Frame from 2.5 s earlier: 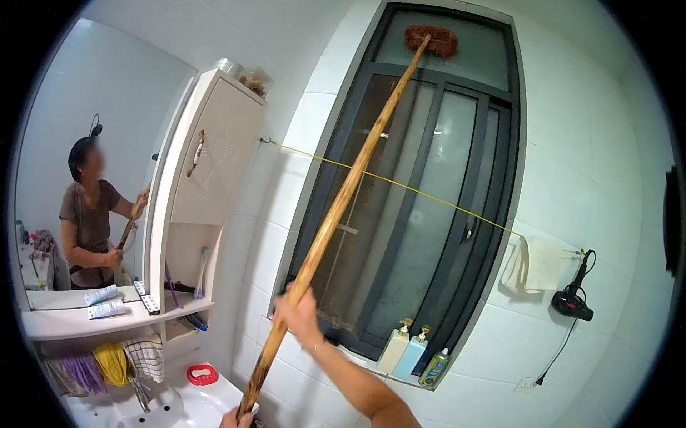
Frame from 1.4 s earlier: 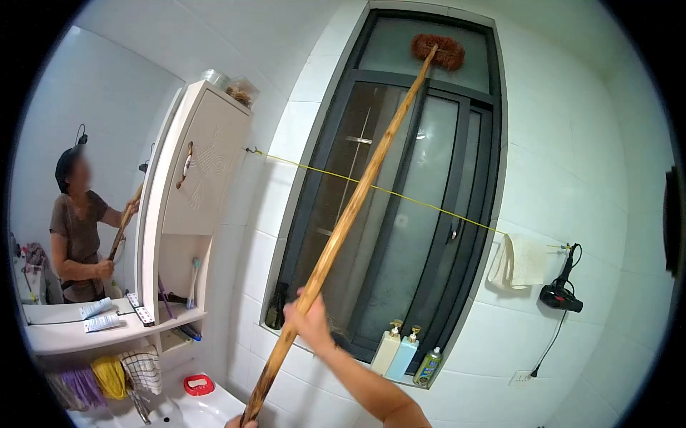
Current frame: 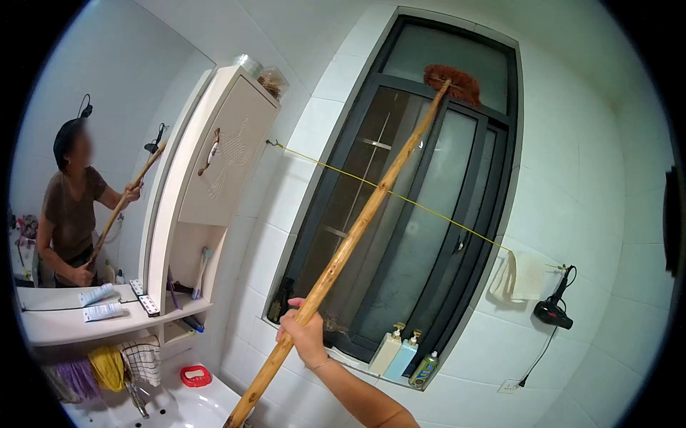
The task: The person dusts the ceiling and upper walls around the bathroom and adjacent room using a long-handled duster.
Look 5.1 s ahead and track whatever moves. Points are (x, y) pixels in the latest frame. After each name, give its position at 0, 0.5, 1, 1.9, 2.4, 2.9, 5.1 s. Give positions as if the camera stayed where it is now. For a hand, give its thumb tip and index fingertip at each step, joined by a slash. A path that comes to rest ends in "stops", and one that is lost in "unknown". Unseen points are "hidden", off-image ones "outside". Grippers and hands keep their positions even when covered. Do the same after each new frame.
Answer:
long wooden-handled duster with reddish-brown head: hidden hidden (375, 167) (387, 202) (354, 197) (323, 194) (313, 209)

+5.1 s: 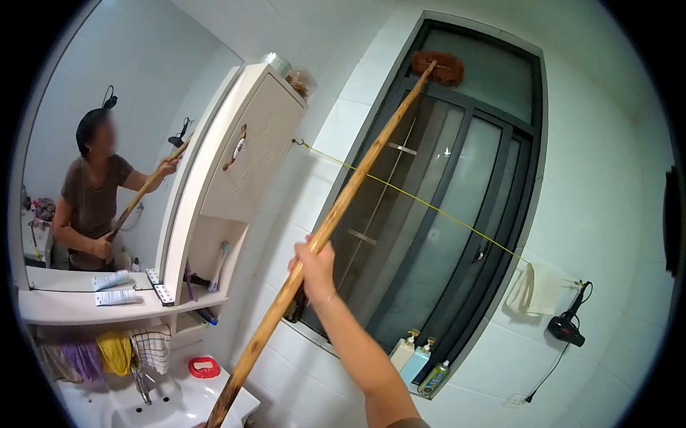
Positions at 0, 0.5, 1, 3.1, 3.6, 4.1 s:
long wooden-handled duster with reddish-brown head: (338, 210) (382, 160) (412, 180) hidden hidden (285, 292)
left hand: (224, 425)/(220, 421) (297, 317)/(283, 325) (298, 323)/(283, 325) unknown
right hand: (303, 235)/(310, 231) (350, 178)/(352, 181) (379, 190)/(382, 190) unknown

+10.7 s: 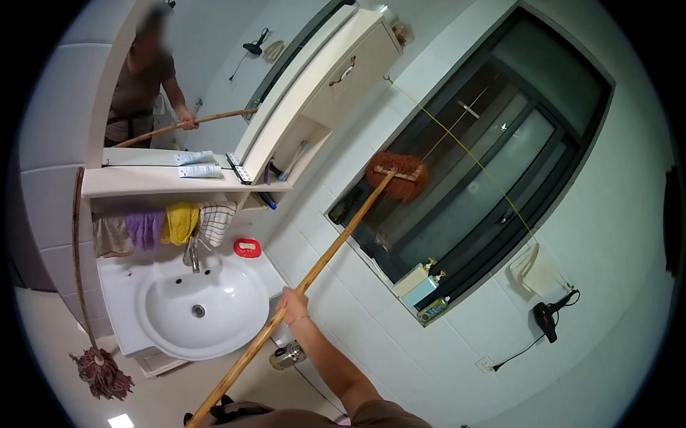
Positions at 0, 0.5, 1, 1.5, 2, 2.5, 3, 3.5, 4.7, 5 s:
long wooden-handled duster with reddish-brown head: (322, 263) (339, 238) (362, 204) (384, 171) (427, 183) (393, 234) (453, 217) (412, 265) (346, 318) (381, 283)

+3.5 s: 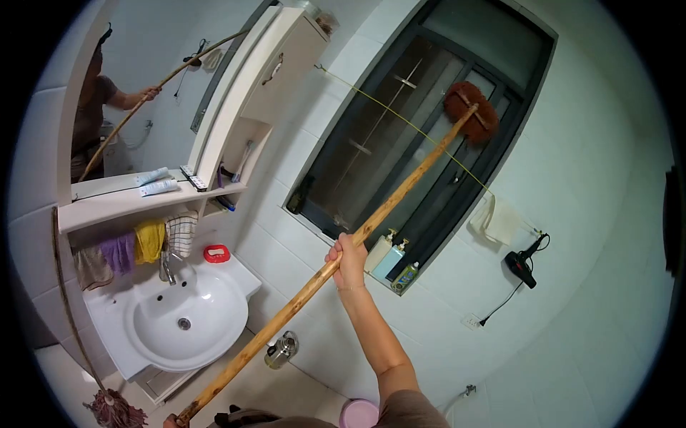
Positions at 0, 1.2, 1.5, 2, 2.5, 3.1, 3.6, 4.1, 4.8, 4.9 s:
long wooden-handled duster with reddish-brown head: (362, 233) (316, 297) (340, 257) hidden hidden (248, 340) (162, 379) (67, 382) hidden hidden
left hand: (182, 416)/(179, 419) outside (205, 424)/(194, 423) unknown
right hand: (342, 235)/(346, 240) (290, 300)/(297, 309) (340, 235)/(344, 242) unknown

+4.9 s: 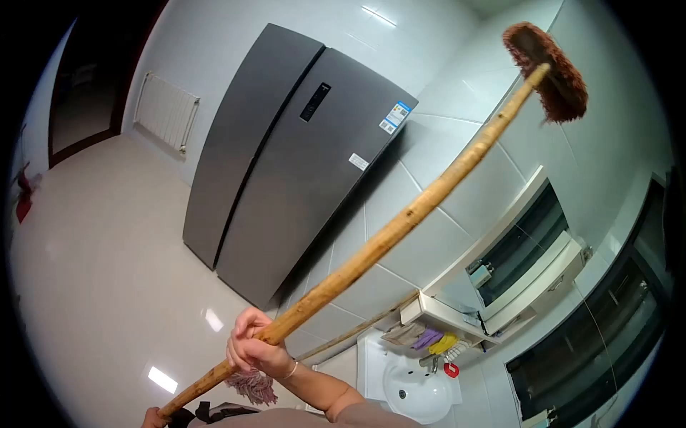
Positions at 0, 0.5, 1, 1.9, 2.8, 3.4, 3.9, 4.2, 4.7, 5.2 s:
long wooden-handled duster with reddish-brown head: (359, 263) (333, 187) (352, 109) (351, 46) (333, 40) (343, 39) (325, 49) (327, 57) (354, 61) (371, 73)
left hand: (169, 419)/(161, 416) (144, 345)/(140, 347) (142, 285)/(141, 285) (268, 135)/(262, 137) (290, 72)/(291, 79) (322, 64)/(319, 64) (295, 84)/(294, 82) (277, 114)/(277, 112) (289, 137)/(289, 134) (280, 168)/(284, 168)
right hand: (246, 340)/(243, 323) (243, 185)/(247, 188) (316, 91)/(316, 97) (356, 51)/(359, 54) (357, 33)/(356, 37) (352, 43)/(353, 46) (329, 57)/(329, 60) (310, 77)/(311, 80) (327, 87)/(330, 92) (331, 97)/(342, 99)

